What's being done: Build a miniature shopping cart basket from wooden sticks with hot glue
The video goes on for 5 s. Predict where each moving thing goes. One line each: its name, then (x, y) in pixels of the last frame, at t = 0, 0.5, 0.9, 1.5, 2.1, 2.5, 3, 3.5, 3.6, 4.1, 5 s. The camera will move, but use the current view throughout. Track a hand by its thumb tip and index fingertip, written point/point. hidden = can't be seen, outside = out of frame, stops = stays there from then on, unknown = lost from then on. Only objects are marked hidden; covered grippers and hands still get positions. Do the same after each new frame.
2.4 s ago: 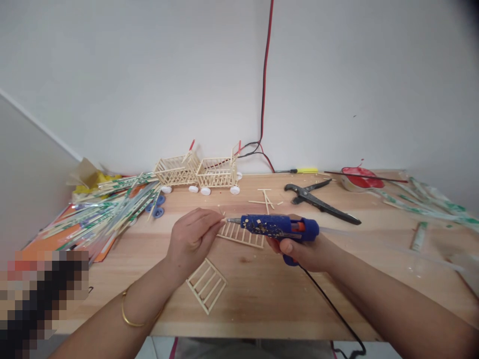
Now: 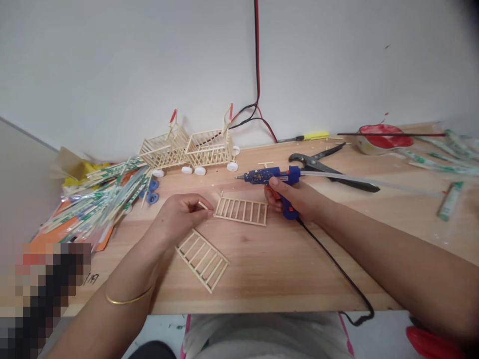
left hand: (213, 212)/(212, 213) (215, 213)/(214, 214) (215, 213)/(214, 214) (214, 213)/(215, 215) (215, 213)/(214, 215) (216, 216)/(214, 212) (219, 221)/(219, 207) (220, 220)/(221, 202) (220, 220)/(221, 202) (218, 217)/(222, 200) (210, 209)/(204, 175)

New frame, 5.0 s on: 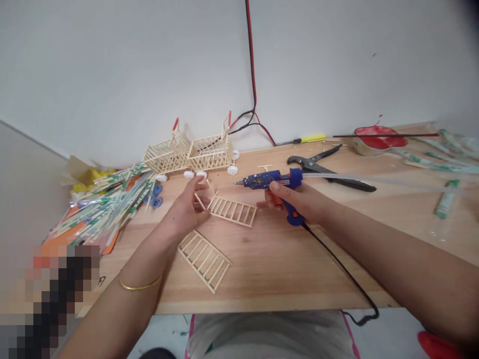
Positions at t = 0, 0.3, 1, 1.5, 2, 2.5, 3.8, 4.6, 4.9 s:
blue hot glue gun: (272, 181) (271, 182) (273, 180) (311, 138) (348, 114) (336, 124) (322, 135) (312, 141) (312, 141)
rectangular ladder-like stick panel: (233, 210) (234, 210) (223, 208) stops
short wooden stick: (201, 201) (202, 201) (190, 195) stops
short wooden stick: hidden hidden hidden (272, 177) (272, 177) (272, 177) hidden (263, 176) (267, 189)
short wooden stick: hidden hidden hidden (259, 180) (259, 180) hidden hidden (263, 179) (267, 191)
left hand: (212, 211)/(206, 179) (208, 209)/(201, 177) (199, 214)/(189, 178) (159, 176)/(167, 194) (175, 170)/(181, 166) (268, 193)/(268, 194) (257, 186)/(258, 187) (271, 184)/(265, 183) (269, 194)/(267, 199)
right hand: (270, 184)/(273, 204) (270, 185)/(275, 206) (274, 181)/(274, 204) (326, 133)/(305, 159) (373, 100)/(335, 138) (350, 114)/(322, 144) (329, 130)/(307, 157) (311, 144)/(302, 164) (308, 146)/(300, 166)

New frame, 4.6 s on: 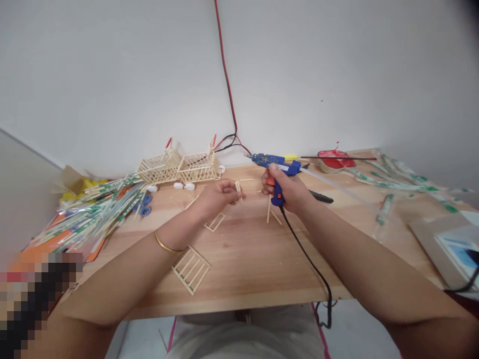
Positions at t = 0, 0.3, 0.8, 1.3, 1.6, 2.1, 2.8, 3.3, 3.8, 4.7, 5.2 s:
blue hot glue gun: (272, 163) (272, 162) (260, 178) (274, 159) (263, 168) (261, 171) (251, 184) (246, 194) (256, 183) (247, 203) (247, 203)
black cutting pliers: (309, 191) (309, 191) (309, 191) (309, 191) (309, 191) (309, 191) (309, 191) (309, 191) (309, 191) (285, 181) (285, 181)
short wooden stick: (238, 188) (243, 200) (243, 200) (251, 188) (244, 196) (243, 198) (232, 210) (234, 214) (238, 215) (235, 216) (227, 206)
short wooden stick: (240, 191) (245, 202) (244, 202) (244, 193) (237, 201) (235, 201) (224, 218) (227, 214) (234, 214) (221, 238) (221, 238)
left hand: (246, 195)/(242, 195) (246, 204)/(244, 208) (246, 209)/(246, 212) (236, 227)/(236, 238) (244, 236)/(231, 258) (265, 312)/(245, 313) (234, 217)/(238, 221) (232, 219)/(237, 222) (234, 220)/(238, 225) (233, 219)/(237, 222) (228, 210)/(232, 214)
right hand: (270, 165)/(268, 180) (268, 166)/(267, 181) (247, 196)/(249, 193) (257, 180)/(264, 177) (251, 187)/(258, 184) (248, 188)/(256, 185) (239, 204)/(241, 205) (243, 210)/(243, 205) (250, 200)/(254, 197) (296, 194)/(289, 171) (285, 189)/(292, 181)

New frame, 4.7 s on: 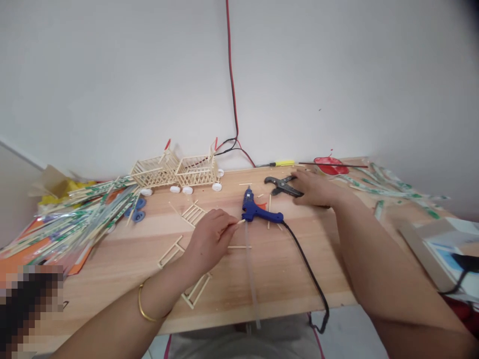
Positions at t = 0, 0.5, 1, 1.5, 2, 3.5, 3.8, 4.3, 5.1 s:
black cutting pliers: (284, 186) (285, 186) (234, 210) (229, 212) (223, 204) (232, 186) (233, 196) (229, 205) (244, 178)
short wooden stick: (239, 222) (232, 212) (216, 212) (210, 208) (204, 204) (205, 201) (210, 201) (206, 208) (215, 202)
left hand: (238, 225)/(241, 228) (232, 216)/(235, 220) (234, 219)/(234, 201) (224, 209)/(226, 196) (210, 204)/(220, 207) (211, 205)/(217, 205) (215, 206)/(223, 211) (218, 208)/(218, 226) (218, 207)/(227, 210)
right hand: (296, 199)/(289, 176) (285, 194)/(292, 186) (244, 230)/(238, 221) (251, 257)/(226, 216) (249, 231)/(235, 203) (247, 215)/(253, 218) (250, 216)/(247, 202) (249, 219)/(245, 204) (256, 201)/(263, 201)

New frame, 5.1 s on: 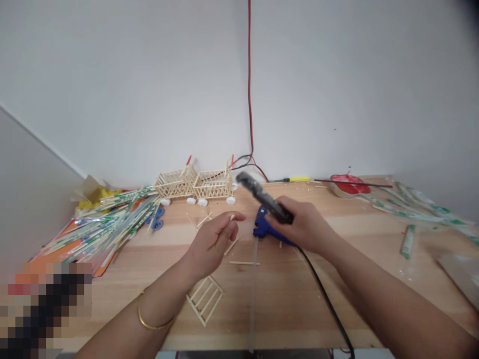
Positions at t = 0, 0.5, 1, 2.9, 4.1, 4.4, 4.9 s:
blue hot glue gun: (263, 224) (263, 224) (263, 224) (274, 210) stops
black cutting pliers: (260, 194) (294, 199) stops
short wooden stick: (232, 216) (236, 221) (241, 226) (218, 207) stops
left hand: (235, 222)/(243, 224) (234, 218)/(235, 235) (242, 229)/(252, 224) (218, 201)/(217, 203) (219, 205)/(218, 205) stops
right hand: (271, 217)/(278, 218) (291, 212)/(308, 205) (274, 205)/(272, 207) (274, 222)/(268, 232) (274, 223)/(279, 241) stops

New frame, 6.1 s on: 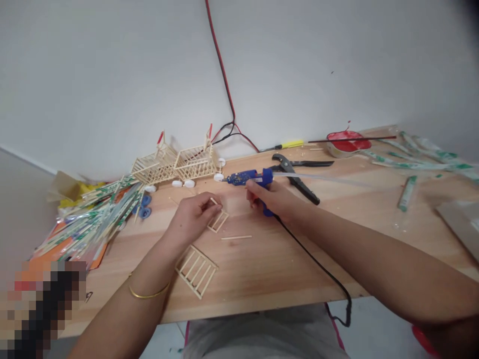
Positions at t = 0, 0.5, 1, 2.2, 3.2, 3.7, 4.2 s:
blue hot glue gun: (251, 178) (250, 179) (250, 179) (251, 179) (263, 177) (258, 193) (259, 192)
short wooden stick: (215, 202) (218, 205) (220, 205) (227, 208) stops
short wooden stick: (237, 237) (237, 237) (237, 237) (237, 237) (191, 190) stops
left hand: (220, 207)/(223, 209) (225, 208)/(225, 210) (224, 210)/(226, 212) (219, 209)/(214, 204) (182, 183)/(183, 183) (187, 183)/(187, 184) (187, 183)/(189, 185)
right hand: (247, 180)/(251, 198) (246, 182)/(250, 199) (246, 182)/(251, 200) (247, 181)/(251, 198) (261, 191)/(252, 201) (256, 210)/(248, 210) (255, 209)/(253, 212)

